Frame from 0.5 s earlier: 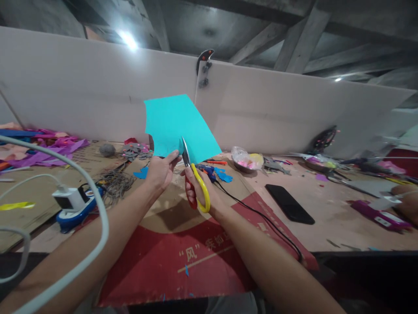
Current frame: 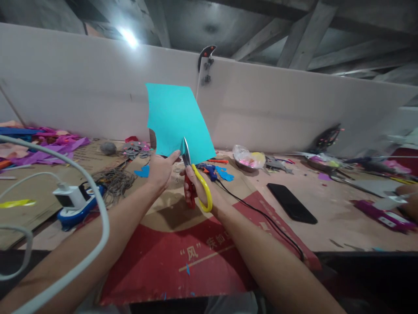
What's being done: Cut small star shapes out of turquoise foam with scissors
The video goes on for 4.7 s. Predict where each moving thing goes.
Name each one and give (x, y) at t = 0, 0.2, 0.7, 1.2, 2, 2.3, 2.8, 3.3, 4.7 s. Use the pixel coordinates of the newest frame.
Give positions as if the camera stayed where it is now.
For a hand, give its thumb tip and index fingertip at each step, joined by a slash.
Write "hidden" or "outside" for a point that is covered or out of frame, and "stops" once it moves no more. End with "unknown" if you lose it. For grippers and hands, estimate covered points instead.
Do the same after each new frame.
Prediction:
turquoise foam sheet: (183, 122) (185, 121) (186, 121) (191, 123) (196, 129) (196, 132) (203, 126) (207, 126) hidden

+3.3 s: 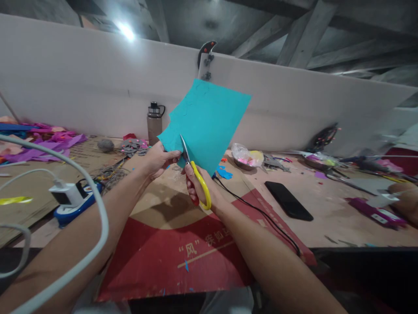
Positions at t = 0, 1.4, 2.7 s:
turquoise foam sheet: (206, 123) hidden (216, 149)

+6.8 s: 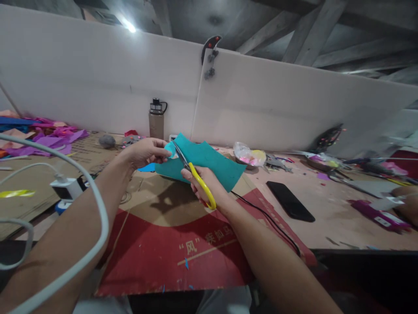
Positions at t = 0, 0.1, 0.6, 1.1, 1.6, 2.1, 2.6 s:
turquoise foam sheet: (201, 164) (200, 164) (202, 163) (199, 147) (196, 188) (193, 201) (193, 201)
yellow-handled scissors: hidden (193, 173) (193, 172) (197, 166) (207, 160) (206, 161) (204, 162)
small turquoise foam cutout: (170, 151) (169, 152) hidden hidden hidden (178, 189) (178, 198)
left hand: (175, 157)/(171, 152) (173, 160)/(169, 155) (172, 156)/(165, 153) (174, 149)/(167, 149) (193, 180)/(180, 175) (179, 184)/(170, 181) (175, 188)/(172, 176)

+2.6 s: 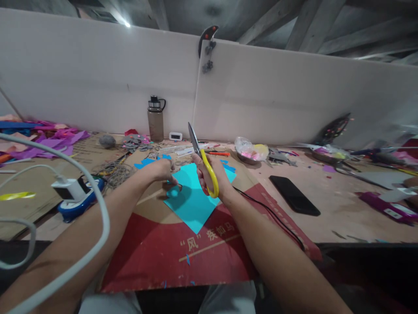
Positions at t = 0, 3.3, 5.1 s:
turquoise foam sheet: (194, 198) (189, 119) (191, 120)
left hand: (176, 185)/(172, 173) (185, 142)/(171, 137) (186, 144)/(176, 138)
right hand: (189, 153)/(198, 166) (184, 162)/(188, 165) (185, 159)/(187, 166)

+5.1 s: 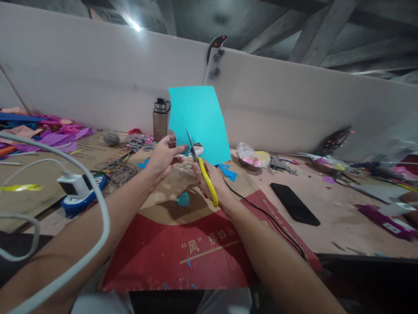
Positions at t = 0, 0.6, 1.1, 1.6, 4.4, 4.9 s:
turquoise foam sheet: (199, 124) (205, 119) (205, 122) (187, 118) (223, 115) (219, 122)
left hand: (192, 146)/(182, 140) (191, 144)/(182, 140) (188, 143)/(179, 139) (187, 141)/(179, 137) (186, 143)/(184, 129) (184, 143)/(184, 127)

